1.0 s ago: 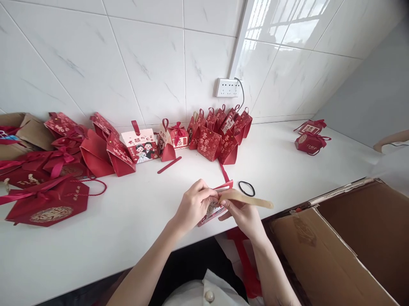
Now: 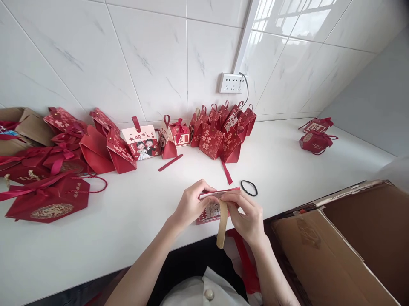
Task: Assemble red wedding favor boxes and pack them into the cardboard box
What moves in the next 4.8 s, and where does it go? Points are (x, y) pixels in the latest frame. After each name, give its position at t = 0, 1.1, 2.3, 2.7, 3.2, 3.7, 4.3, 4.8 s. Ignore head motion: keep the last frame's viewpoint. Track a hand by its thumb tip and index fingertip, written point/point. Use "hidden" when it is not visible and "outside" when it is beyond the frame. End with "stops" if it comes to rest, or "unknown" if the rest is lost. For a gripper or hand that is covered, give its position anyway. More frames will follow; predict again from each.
gold handle strap: (223, 220) (201, 219) (209, 213) (210, 212) (209, 215) (207, 216) (205, 220) (216, 214)

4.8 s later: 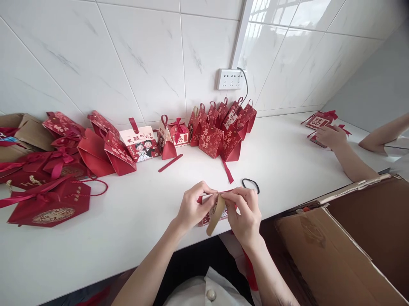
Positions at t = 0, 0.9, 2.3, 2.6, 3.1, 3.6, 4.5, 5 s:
gold handle strap: (216, 215) (229, 226) (234, 216) (233, 211) (242, 226) (242, 228) (238, 207) (237, 207)
left hand: (216, 193)/(215, 198) (215, 199)/(224, 200) (221, 195)/(226, 200) (220, 193)/(226, 200) (224, 195)/(227, 198) (224, 196)/(227, 199) (221, 195)/(223, 198) (221, 195)/(224, 198)
right hand: (230, 194)/(222, 196) (232, 203)/(228, 206) (231, 199)/(226, 198) (220, 201)/(225, 195) (230, 200)/(228, 194) (231, 202)/(229, 200) unknown

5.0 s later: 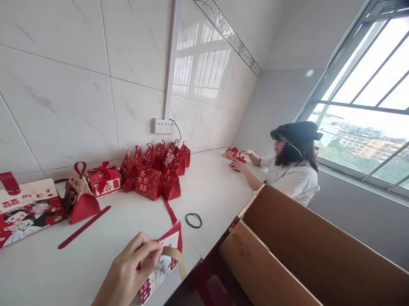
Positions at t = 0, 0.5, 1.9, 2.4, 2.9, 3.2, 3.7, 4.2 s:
red favor box with wedding couple print: (161, 263) (165, 259) (165, 255) (163, 256) (161, 263) (160, 265) stops
gold handle strap: (177, 256) (182, 251) (155, 274) (155, 276) (168, 279) (176, 271) (162, 278) (170, 272)

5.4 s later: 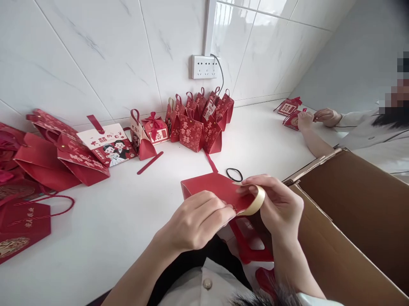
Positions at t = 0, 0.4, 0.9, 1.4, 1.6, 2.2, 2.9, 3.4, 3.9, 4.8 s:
red favor box with wedding couple print: (216, 192) (218, 201) (239, 225) (245, 239) (243, 238) (272, 237) (248, 209) (245, 205) (243, 202) (244, 208)
gold handle strap: (256, 202) (258, 219) (265, 237) (267, 225) (270, 215) (308, 273) (290, 272) (281, 258) (270, 246) (265, 242)
left hand: (226, 212)/(232, 214) (230, 223)/(234, 225) (239, 234)/(241, 239) (238, 208)/(243, 217) (248, 218)/(243, 212) (259, 222)/(261, 242) (238, 224)/(241, 238) (233, 214)/(237, 227) (232, 208)/(236, 222) (231, 206)/(232, 220)
right hand: (251, 186)/(245, 185) (241, 214)/(234, 211) (247, 232)/(244, 234) (250, 217)/(250, 220) (250, 210)/(252, 216) (276, 225)/(276, 227) (263, 235)/(267, 235) (258, 224)/(260, 226) (252, 217)/(254, 219) (249, 214)/(250, 218)

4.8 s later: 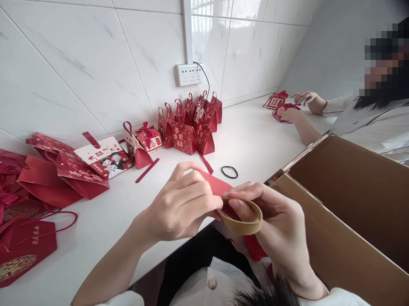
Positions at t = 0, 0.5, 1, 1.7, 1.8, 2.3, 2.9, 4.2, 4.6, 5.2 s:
red favor box with wedding couple print: (225, 197) (229, 201) (227, 186) (235, 182) (233, 184) (230, 189) (236, 189) (229, 203) (229, 181) (240, 190)
gold handle strap: (243, 224) (244, 215) (244, 223) (239, 203) (235, 206) (239, 193) (246, 214) (232, 198) (236, 207) (226, 226)
left hand: (214, 198)/(216, 210) (215, 188)/(219, 200) (217, 189)/(221, 200) (221, 185)/(223, 197) (219, 185)/(221, 197) (225, 184)/(220, 192) (227, 185)/(231, 193) (219, 186)/(226, 196) (222, 187)/(228, 193) (227, 198)/(234, 208)
right hand: (229, 202)/(230, 205) (233, 202)/(231, 205) (235, 209)/(231, 203) (236, 199)/(234, 197) (241, 203)/(231, 197) (235, 191)/(229, 186) (243, 200)/(236, 193) (236, 197)/(229, 195) (234, 197)/(229, 195) unknown

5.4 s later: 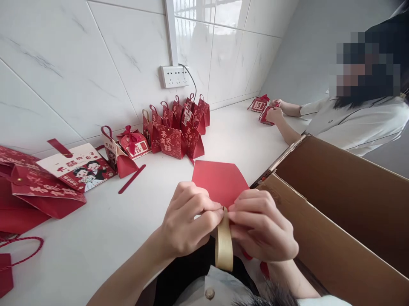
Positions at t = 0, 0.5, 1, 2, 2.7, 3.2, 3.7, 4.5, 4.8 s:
red favor box with wedding couple print: (222, 189) (220, 188) (219, 194) (107, 265) outside (90, 283) (99, 269) (138, 248) (145, 243)
gold handle strap: (224, 243) (221, 247) (223, 246) outside outside outside outside (165, 293) outside
left hand: (219, 210)/(224, 217) (217, 211)/(215, 226) (219, 211)/(219, 216) (100, 291)/outside outside outside (100, 294)/(111, 302) (158, 270)/(154, 254) (163, 273)/(158, 270)
right hand: (232, 227)/(227, 216) (232, 225)/(224, 217) (231, 224)/(223, 217) (131, 303)/outside outside outside (135, 287)/outside (168, 248)/(152, 267) (173, 256)/(161, 271)

